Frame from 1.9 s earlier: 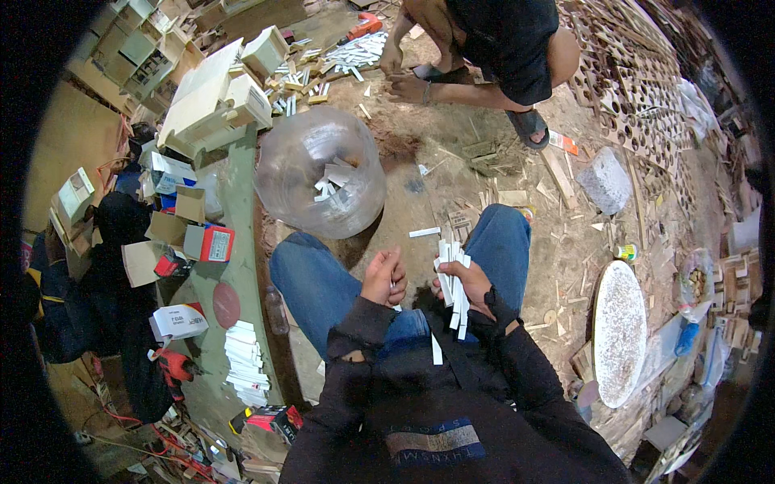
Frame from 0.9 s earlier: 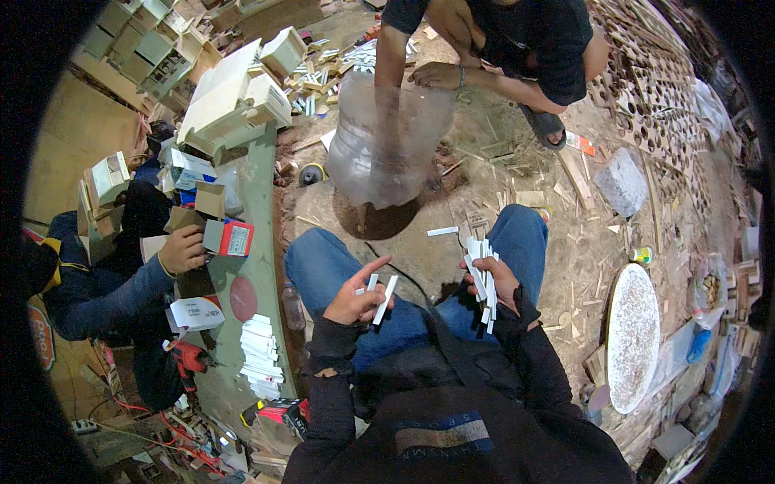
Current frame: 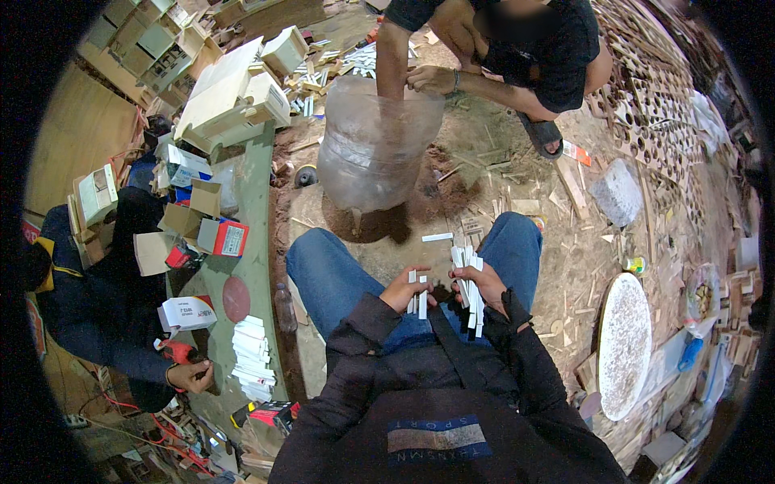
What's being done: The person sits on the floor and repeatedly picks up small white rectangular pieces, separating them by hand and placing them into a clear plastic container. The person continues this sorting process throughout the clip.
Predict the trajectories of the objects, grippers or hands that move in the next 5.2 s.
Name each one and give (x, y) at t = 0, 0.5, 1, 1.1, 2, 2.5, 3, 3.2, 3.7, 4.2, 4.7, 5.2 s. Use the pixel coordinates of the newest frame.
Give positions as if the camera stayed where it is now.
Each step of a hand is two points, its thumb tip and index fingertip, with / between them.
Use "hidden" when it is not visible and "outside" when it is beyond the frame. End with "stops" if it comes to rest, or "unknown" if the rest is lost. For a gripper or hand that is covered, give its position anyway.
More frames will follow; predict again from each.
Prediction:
small bunch of white strips: (419, 293) (408, 265) (436, 278) (435, 279) (438, 278) (416, 268) (429, 266) (427, 263) (427, 263) (419, 264) (425, 264) (417, 262)
left hand: (428, 284)/(429, 269) (410, 255)/(417, 241) (450, 269)/(452, 263) (445, 264)/(449, 259) (443, 265)/(448, 270) (421, 244)/(429, 244) (444, 261)/(443, 267) (439, 256)/(438, 262) (443, 258)/(441, 263) (420, 242)/(425, 249) (437, 253)/(438, 262) (427, 247)/(429, 252)

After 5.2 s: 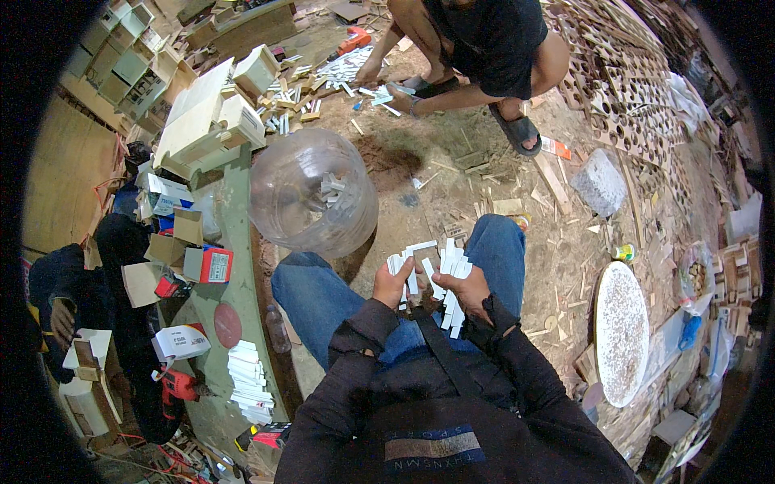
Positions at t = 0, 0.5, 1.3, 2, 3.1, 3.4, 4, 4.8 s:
left hand: (411, 258)/(414, 262) (425, 264)/(423, 273) (432, 273)/(430, 278) (412, 259)/(414, 266) (431, 270)/(431, 271) (426, 269)/(428, 272) (402, 254)/(402, 256) (412, 262)/(406, 262)
right hand: (438, 278)/(438, 270) (438, 279)/(438, 275) (439, 279)/(439, 275) (439, 285)/(435, 281) (430, 291)/(427, 276) (430, 288)/(428, 278) stops

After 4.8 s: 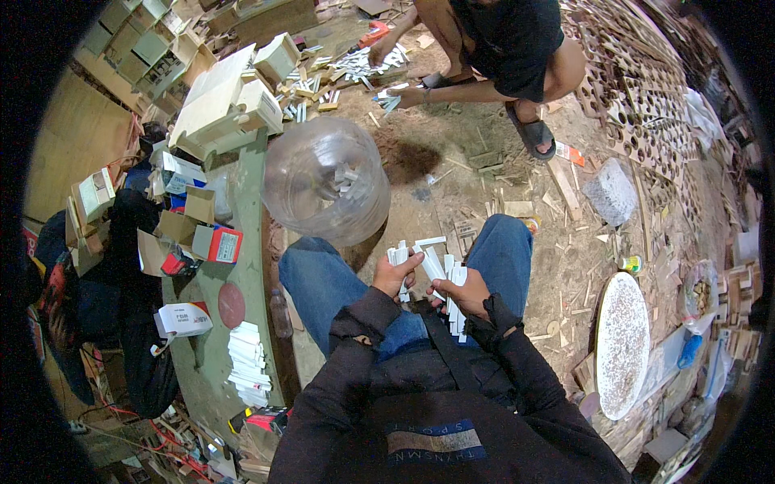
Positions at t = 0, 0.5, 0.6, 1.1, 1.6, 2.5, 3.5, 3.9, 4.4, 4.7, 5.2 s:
small bunch of white strips: (401, 265) (408, 267) (414, 268) (421, 269) (405, 264) (415, 274) (399, 264) (410, 268) (410, 277) (414, 281) (427, 284)
left hand: (420, 255)/(414, 255) (413, 250)/(415, 241) (418, 249)/(421, 242) (436, 260)/(438, 256) (423, 253)/(418, 248) (437, 272)/(437, 267) (414, 250)/(413, 242) (423, 253)/(423, 242) (420, 254)/(423, 258) (430, 267)/(428, 268) (446, 271)/(447, 280)
right hand: (437, 281)/(434, 277) (438, 278)/(433, 276) (437, 278)/(432, 276) (430, 286)/(429, 287) (432, 282)/(431, 283) (433, 291)/(429, 291) (436, 284)/(431, 284) (435, 285)/(429, 282) (445, 271)/(441, 277) (449, 272)/(444, 275) (457, 263)/(454, 263)

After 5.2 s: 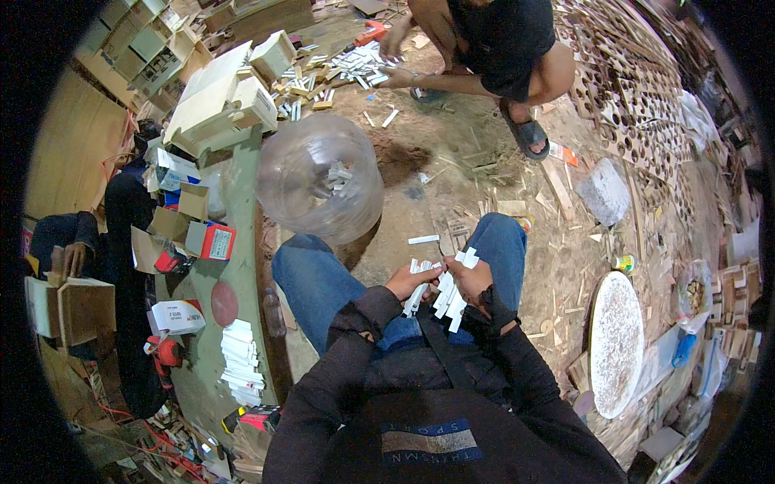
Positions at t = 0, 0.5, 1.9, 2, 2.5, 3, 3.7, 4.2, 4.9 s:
bundle of white strips: (455, 290) (472, 285) (460, 302) (456, 302) (469, 304) (465, 300) (466, 296) (463, 297) (430, 355)
small bunch of white strips: (420, 282) (409, 273) (409, 274) (400, 268) (372, 277) (416, 377) (249, 345) (234, 340) (231, 340)
left hand: (440, 269)/(440, 278) (419, 254)/(422, 246) (426, 261)/(423, 249) (418, 255)/(413, 243) (367, 255)/(367, 238) (433, 380)/(413, 326) (250, 338)/(229, 327) (235, 336)/(223, 345) (423, 308)/(428, 292)
right hand: (450, 261)/(448, 261) (470, 257)/(465, 257) (439, 288)/(435, 281) (439, 288)/(435, 286) (453, 286)/(450, 296) (450, 283)/(443, 284) (452, 273)/(446, 274) (447, 276)/(442, 280) (409, 336)/(411, 348)

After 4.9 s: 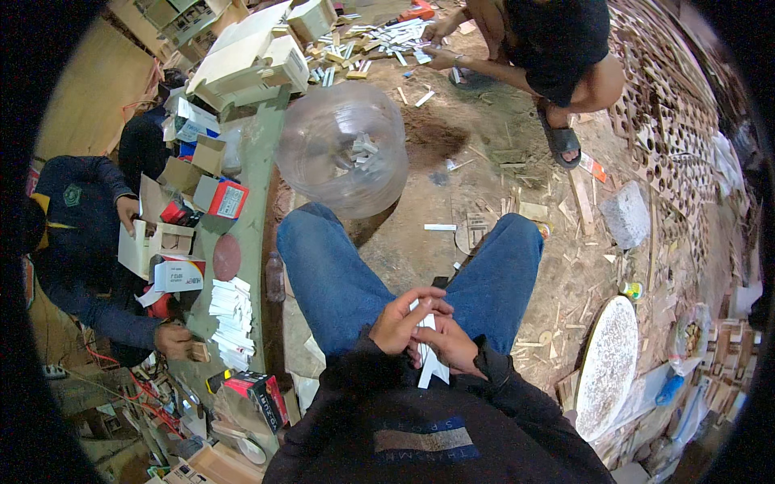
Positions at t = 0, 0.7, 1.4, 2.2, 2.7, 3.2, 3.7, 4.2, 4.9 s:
bundle of white strips: (429, 348) (430, 344) (461, 318) (513, 274) (499, 256) (463, 244) (467, 251) (471, 247) (478, 244)
left hand: (430, 300)/(438, 284) (430, 299)/(443, 298) (444, 266)/(449, 257) (447, 241)/(448, 237) (440, 229)/(441, 224) (446, 227)/(448, 229) (457, 230)/(459, 229) (428, 213)/(432, 210) (449, 221)/(455, 223)
right hand: (411, 326)/(411, 339) (466, 313)/(437, 309) (461, 300)/(456, 284) (517, 246)/(515, 234) (496, 238)/(491, 234) (454, 233)/(450, 230) (464, 237)/(463, 238) (473, 231)/(471, 231) (477, 227)/(474, 225)

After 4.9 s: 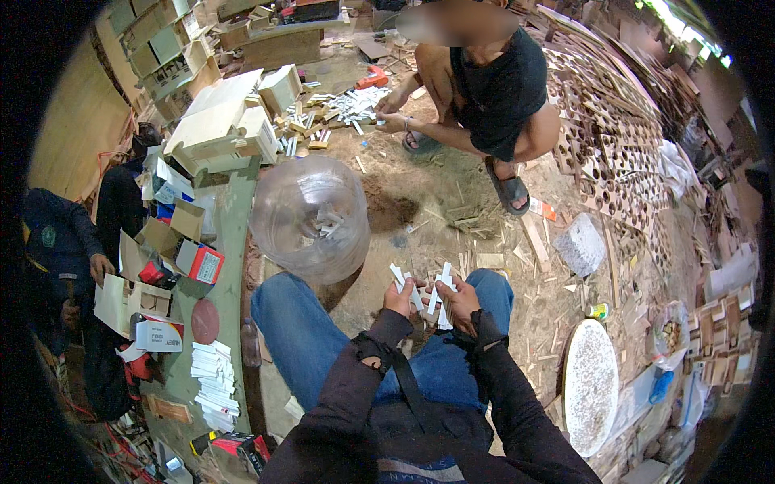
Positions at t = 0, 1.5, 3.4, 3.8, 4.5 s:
clear plastic container: (309, 219) (309, 219) (319, 218) (329, 218) (343, 264)
single white strip: (401, 280) (409, 297) hidden hidden hidden
left hand: (412, 279)/(418, 281) (405, 281)/(413, 282) (328, 247)/(323, 238) (349, 270)/(345, 264) (310, 344)/(292, 333)
right hand: (438, 281)/(435, 280) (438, 287)/(431, 281) (439, 307)/(449, 308) (440, 323)/(459, 316) (308, 234)/(312, 209)

